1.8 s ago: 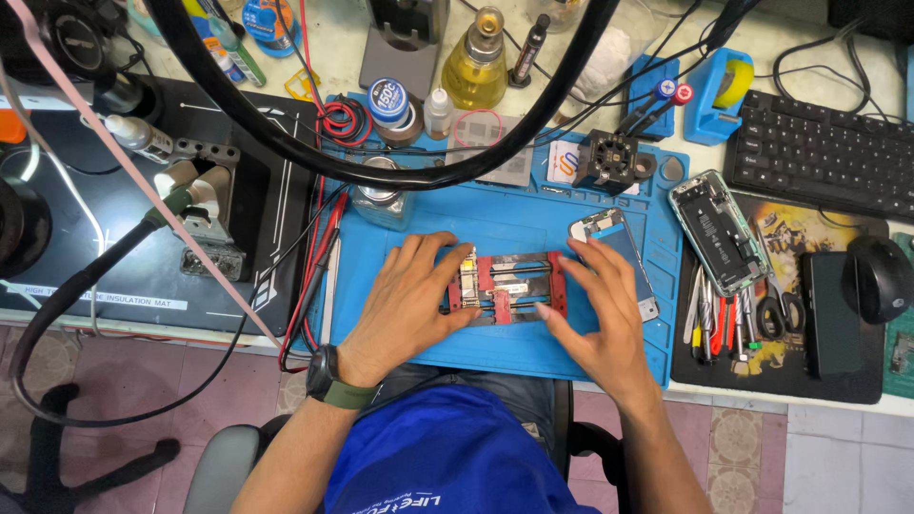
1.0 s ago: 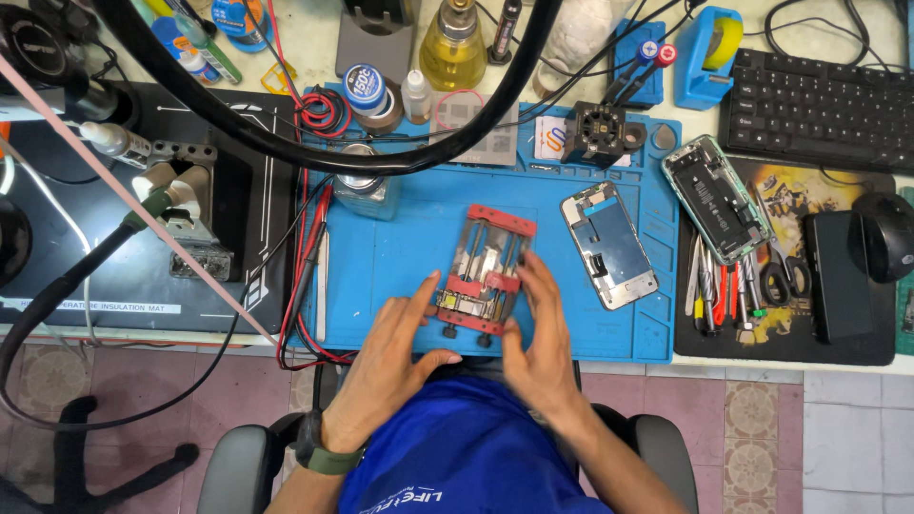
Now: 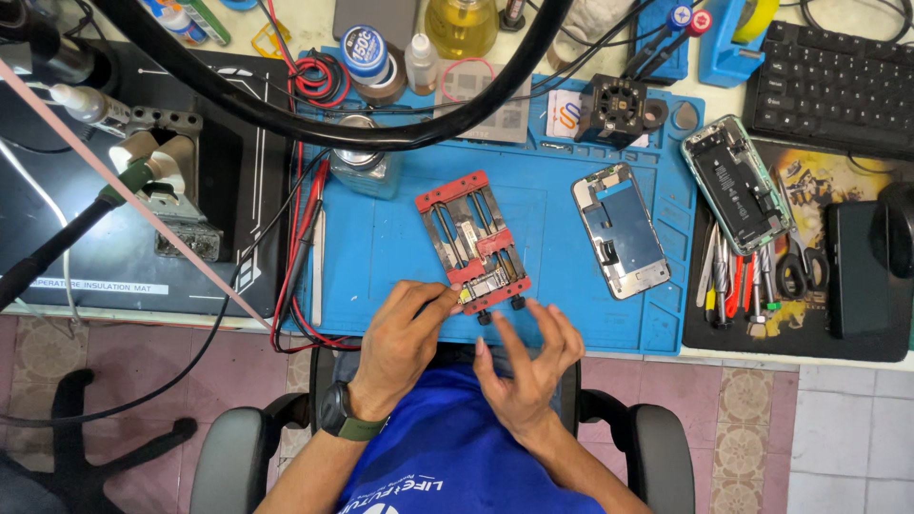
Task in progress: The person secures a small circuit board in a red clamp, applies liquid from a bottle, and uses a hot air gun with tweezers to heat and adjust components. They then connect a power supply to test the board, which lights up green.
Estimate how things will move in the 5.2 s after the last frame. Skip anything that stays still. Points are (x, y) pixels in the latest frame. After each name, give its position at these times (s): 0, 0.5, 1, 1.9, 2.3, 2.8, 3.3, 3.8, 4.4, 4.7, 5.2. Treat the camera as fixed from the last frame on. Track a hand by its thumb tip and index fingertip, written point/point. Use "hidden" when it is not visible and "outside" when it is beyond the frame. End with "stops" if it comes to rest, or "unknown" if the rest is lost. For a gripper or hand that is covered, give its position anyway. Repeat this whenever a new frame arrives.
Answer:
red clamp with circuit board: (471, 243) (470, 240) (470, 238) (471, 238) (472, 238) (472, 239) (471, 244) (483, 260) stops
left hand: (451, 311)/(456, 286) (452, 311)/(454, 284) (452, 308)/(456, 282) (465, 322)/(474, 292) (463, 323)/(475, 293) (437, 305)/(443, 279) (422, 295)/(431, 275) (460, 307)/(499, 238) (503, 335)/(516, 273) (499, 324)/(511, 287) (491, 320)/(523, 291)
right hand: (481, 340)/(497, 316) (477, 343)/(487, 312) (482, 341)/(496, 309) (482, 342)/(495, 309) (482, 344)/(491, 312) (478, 345)/(490, 311) (446, 308)/(536, 249) (494, 325)/(542, 224) (532, 324)/(544, 292) (536, 325)/(543, 296) (527, 321)/(545, 284)

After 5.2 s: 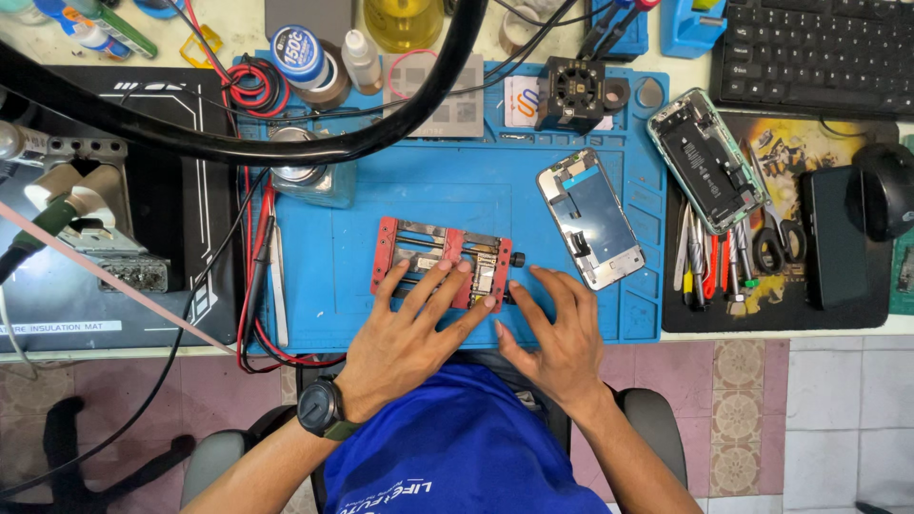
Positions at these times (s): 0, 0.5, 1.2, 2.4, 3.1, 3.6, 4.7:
red clamp with circuit board: (441, 264) (441, 266) (442, 280) (415, 272) (423, 272) stops
small dropper bottle: (363, 63) (363, 63) (363, 63) (601, 214) (503, 333) (495, 333) (493, 333)
left hand: (459, 329)/(489, 298) (457, 332)/(486, 300) (438, 333)/(438, 230) (421, 322)/(400, 228) (425, 319)/(410, 234) stops
right hand: (499, 325)/(513, 286) (499, 323)/(514, 288) (489, 342)/(516, 289) (569, 231)/(599, 180) (478, 316)/(495, 301) stops

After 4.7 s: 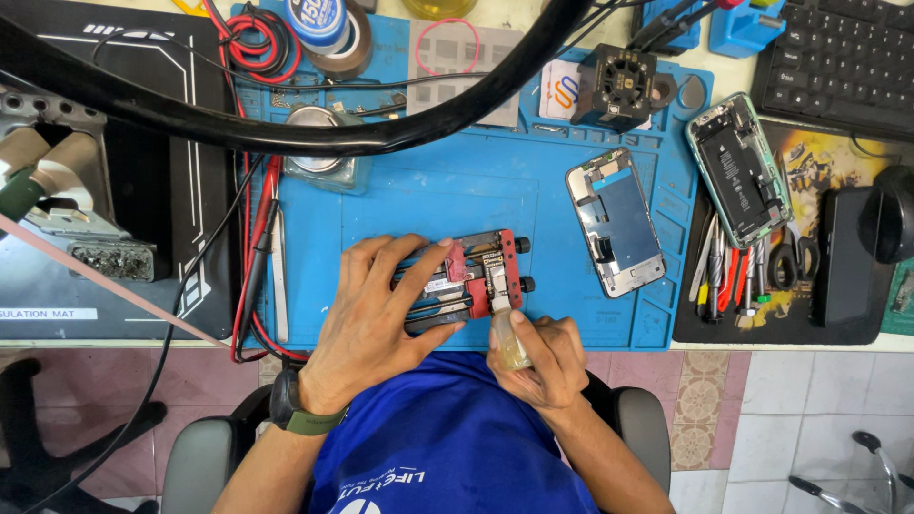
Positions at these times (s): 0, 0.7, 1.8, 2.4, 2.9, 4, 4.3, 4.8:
small dropper bottle: (508, 337) (513, 342) (537, 326) (536, 325) (540, 331) (539, 337) (539, 337) (610, 222)
left hand: (452, 330)/(446, 244) (456, 330)/(447, 243) (454, 326)/(449, 236) (454, 329)/(449, 237) (452, 329)/(450, 240) (454, 330)/(452, 241) (454, 333)/(453, 244) (461, 347)/(457, 265)
right hand: (497, 326)/(517, 314) (500, 332)/(520, 318) (521, 316)/(546, 299) (521, 313)/(545, 298) (522, 316)/(547, 303) (522, 323)/(544, 308) (524, 328)/(547, 313) (596, 267)/(619, 217)

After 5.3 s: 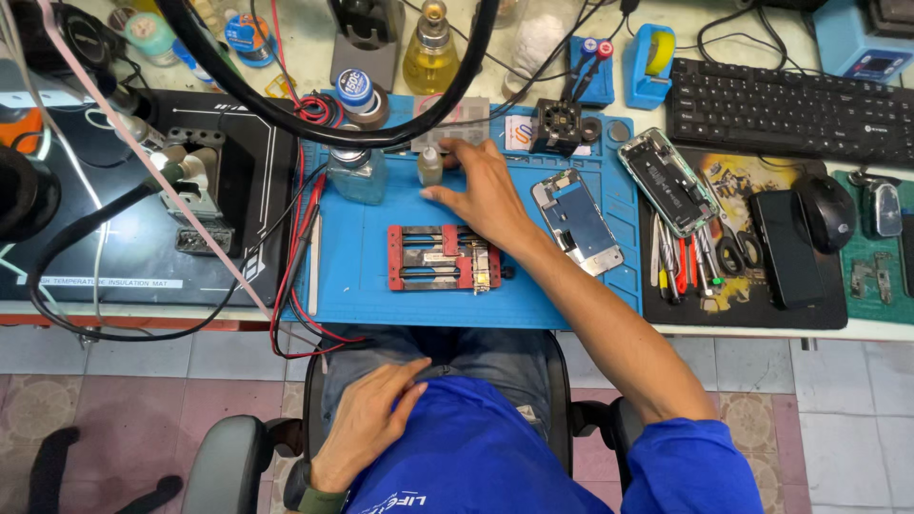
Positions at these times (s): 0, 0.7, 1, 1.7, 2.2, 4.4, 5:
hot air gun: (364, 14) (364, 14) (364, 14) (364, 14) (364, 14) hidden outside
left hand: (422, 391)/(425, 361) (405, 440)/(398, 431) (427, 393)/(426, 380) (446, 307)/(401, 230) outside unknown
right hand: (419, 192)/(437, 138) (523, 458)/(526, 441) (498, 425)/(499, 423) (479, 349)/(486, 346) (458, 329)/(461, 327) outside outside

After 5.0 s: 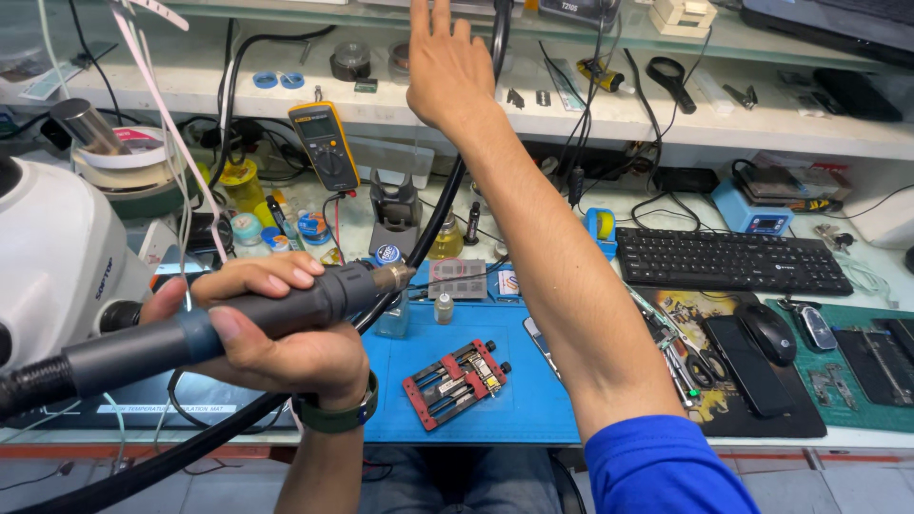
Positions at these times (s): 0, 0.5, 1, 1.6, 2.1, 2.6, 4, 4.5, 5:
hot air gun: (250, 317) (241, 350) (255, 341) (252, 350) (246, 391) (346, 456) (299, 354) (317, 315) (333, 279)
opened phone body with battery: (632, 313) (632, 313) (632, 313) (632, 313) (632, 313) (632, 313) (632, 309) (597, 310) (597, 310)
left hand: (216, 315)/(180, 280) (188, 350)/(162, 318) (207, 338)/(177, 305) (197, 348)/(172, 311) (152, 405)/(145, 338) (295, 355)/(391, 401) (368, 332)/(361, 322) unknown
right hand: (418, 69)/outside (433, 52)/outside (427, 70)/outside (434, 70)/outside (472, 271)/(458, 235) (556, 442)/(538, 377) (631, 333)/(668, 300) (676, 334)/(687, 324) (672, 319)/(672, 313)

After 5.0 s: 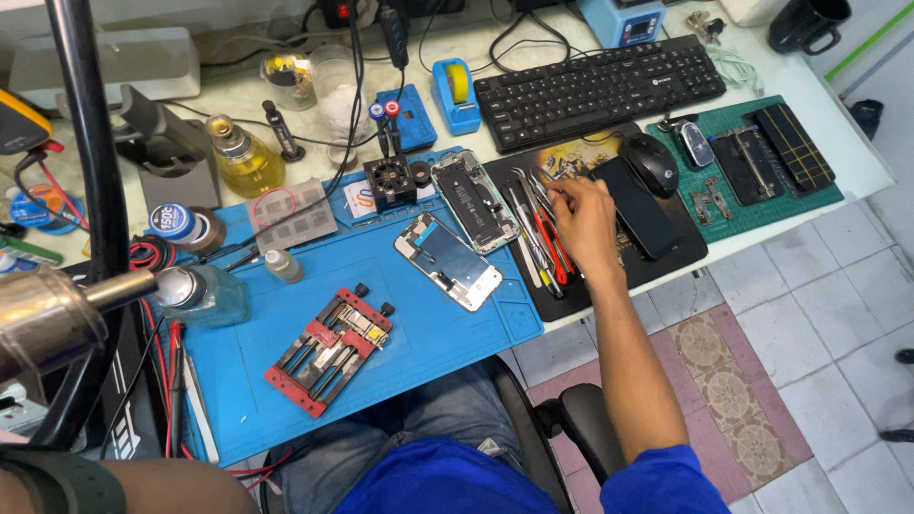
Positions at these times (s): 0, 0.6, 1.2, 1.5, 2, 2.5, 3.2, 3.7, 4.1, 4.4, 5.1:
hot air gun: (21, 336) (69, 481) (112, 370) (261, 247) (238, 247) (267, 235) (278, 259) (282, 243) (261, 256) (268, 256) (281, 253)
metal tweezers: (544, 193) (530, 199) (503, 198) (451, 332) (387, 349) (397, 346) (396, 348) (397, 346) (398, 347) (395, 346) (390, 350)
left hand: outside/(11, 439) outside (140, 370)/(74, 323) (291, 243)/(244, 204) (263, 245)/(217, 208) (292, 243)/(243, 196) (313, 258)/(281, 230) (303, 261)/(272, 228) (290, 250)/(274, 222) (300, 250)/(296, 249) (313, 247)/(308, 236)
right hand: (551, 195)/(550, 187) (527, 145)/(537, 150) (541, 177)/(543, 183) (457, 343)/(451, 307) (397, 357)/(394, 340) (399, 349)/(397, 333) (399, 349)/(397, 333) (403, 349)/(402, 332) (404, 350)/(402, 335) (398, 351)/(396, 332) (389, 350)/(388, 337)

